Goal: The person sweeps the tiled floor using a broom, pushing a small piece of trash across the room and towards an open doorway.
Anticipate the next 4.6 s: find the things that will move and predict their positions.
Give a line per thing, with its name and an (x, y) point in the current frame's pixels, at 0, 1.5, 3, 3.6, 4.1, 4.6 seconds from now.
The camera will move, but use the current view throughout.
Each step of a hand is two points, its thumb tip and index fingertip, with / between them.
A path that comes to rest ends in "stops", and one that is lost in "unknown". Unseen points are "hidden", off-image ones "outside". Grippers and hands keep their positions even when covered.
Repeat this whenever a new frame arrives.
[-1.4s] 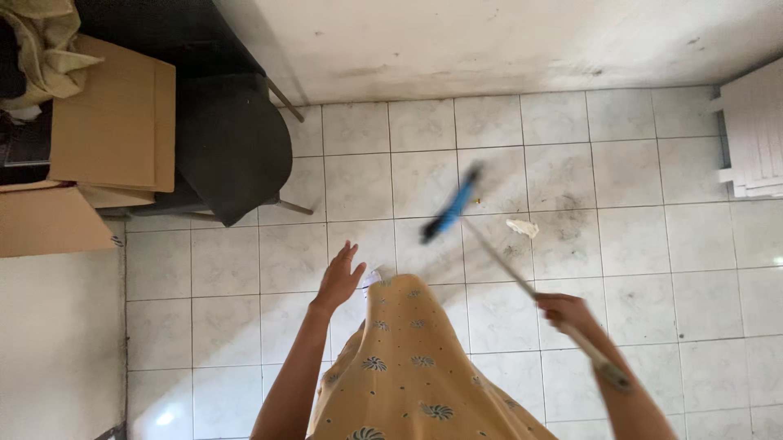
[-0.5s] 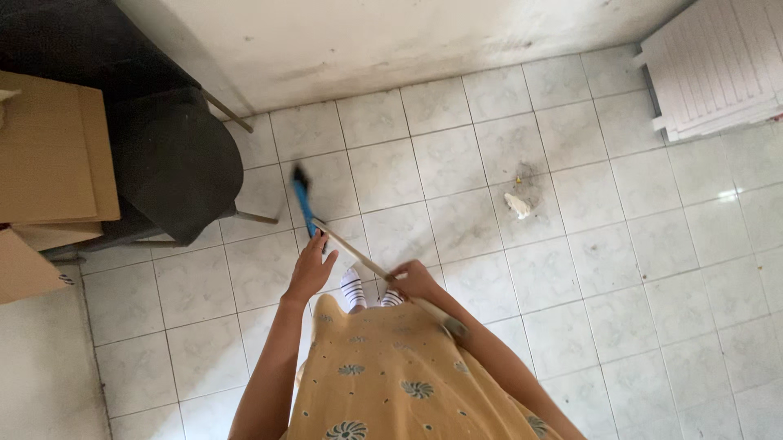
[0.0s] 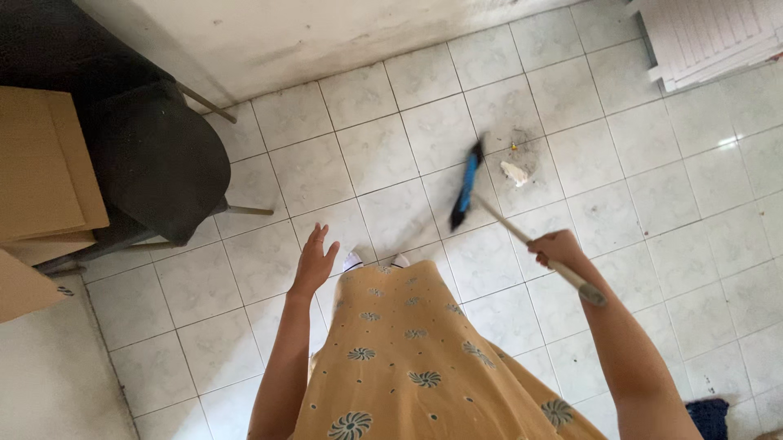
blue broom with long pale handle: (507, 224) (378, 264) (574, 357) (554, 439) outside (632, 351)
left hand: (337, 245)/(325, 227) (295, 307)/(279, 296) (353, 378)/(340, 354) (452, 390)/(445, 361) (499, 393)/(496, 364) (554, 329)/(555, 307)
right hand: (529, 247)/(530, 249) (426, 288)/(422, 279) (578, 392)/(582, 392) outside outside (593, 403)/(584, 403)

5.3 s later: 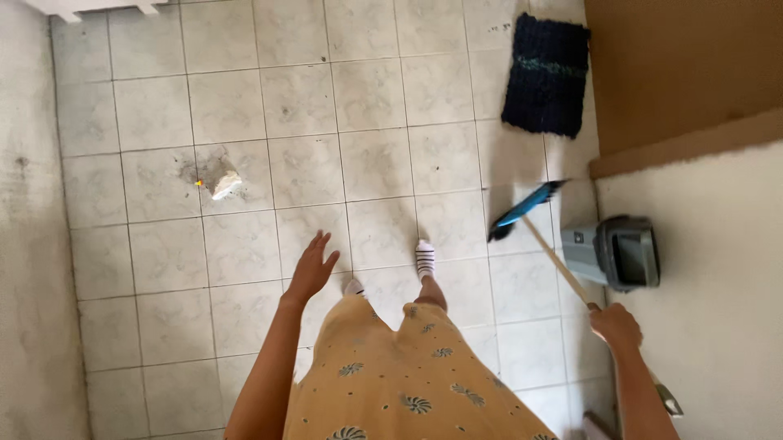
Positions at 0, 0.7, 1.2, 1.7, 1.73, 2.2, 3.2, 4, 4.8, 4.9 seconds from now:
blue broom with long pale handle: (555, 260) (457, 141) (629, 194) (464, 131) (454, 126) (443, 166) (305, 82) (299, 174) (262, 36) (271, 82)
left hand: (337, 255)/(328, 236) (361, 234)/(345, 220) (415, 193)/(400, 177) (373, 220)/(354, 209) (372, 219)/(354, 208) (362, 215)/(343, 205) (262, 219)/(245, 221) (274, 244)/(259, 261) (277, 248)/(267, 268) (282, 252)/(273, 273)
right hand: (581, 304)/(598, 323) (514, 189)/(520, 205) (667, 237)/(678, 246) (509, 172)/(510, 178) (498, 169)/(499, 175) (496, 206)/(493, 211) (352, 95)/(361, 108) (325, 125)/(321, 131) outside (303, 1)/(300, 12)

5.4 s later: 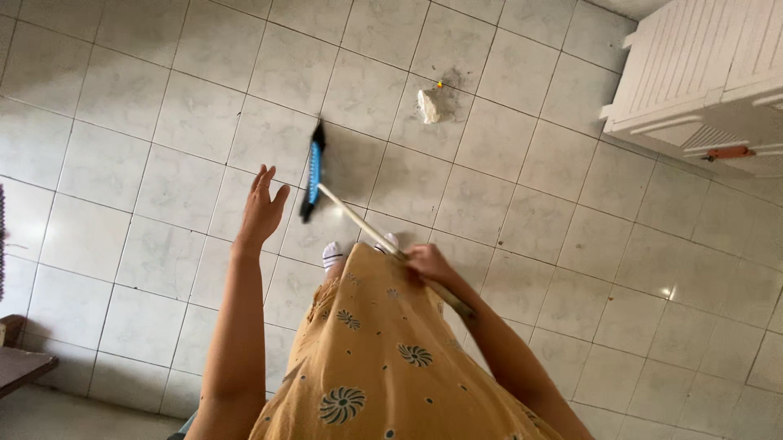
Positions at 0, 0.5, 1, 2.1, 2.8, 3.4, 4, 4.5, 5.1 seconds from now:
blue broom with long pale handle: (361, 222) (554, 267) (381, 186) (552, 294) (416, 217) (449, 114) (607, 211) (538, 117) (560, 153)
crumpled white tissue: (428, 105) (428, 105) (428, 105) (428, 105) (428, 105) (428, 105) (531, 198) (567, 203) (567, 203)
left hand: (287, 186)/(273, 166) (308, 162)/(298, 144) (262, 130)/(251, 112) (327, 245)/(312, 225) (328, 169)/(314, 151) (341, 159)/(326, 146) (444, 134)/(429, 118) (427, 148)/(410, 133) (425, 117)/(409, 103)
right hand: (401, 265)/(400, 259) (550, 297)/(555, 296) (439, 249)/(438, 242) (576, 338)/(577, 335) (469, 262)/(468, 257) (486, 154)/(484, 154) (643, 257)/(639, 257) (580, 167)/(575, 167) (600, 206)/(596, 208)

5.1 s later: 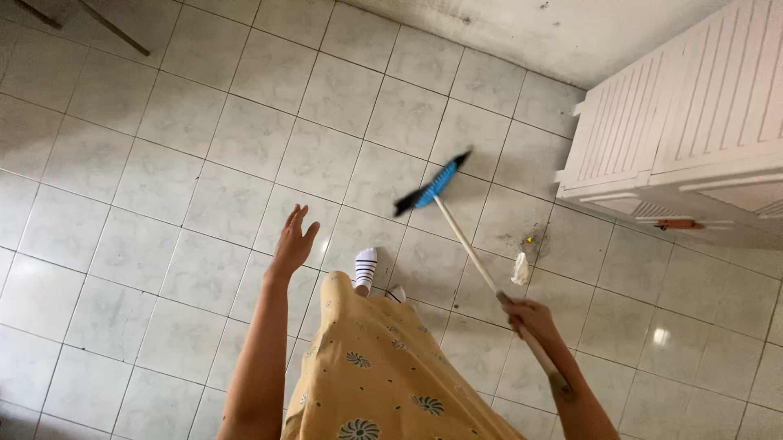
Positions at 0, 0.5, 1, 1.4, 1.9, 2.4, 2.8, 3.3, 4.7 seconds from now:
blue broom with long pale handle: (467, 247) (516, 274) (396, 242) (429, 171) (540, 246) (476, 109) (491, 95) (536, 230) (526, 229)
left hand: (317, 223)/(306, 206) (347, 222)/(336, 202) (356, 217)/(345, 196) (365, 179)/(354, 162) (430, 145)/(423, 129) (427, 139)/(419, 124) (397, 134)/(388, 118) (461, 136)/(457, 120) (491, 164)/(491, 145)
right hand: (504, 304)/(504, 304) (541, 344)/(542, 339) (435, 291)/(432, 283) (460, 216)/(457, 213) (557, 315)/(553, 312) (495, 167)/(491, 165) (505, 143)/(499, 149) (539, 300)/(535, 295) (524, 304)/(520, 299)

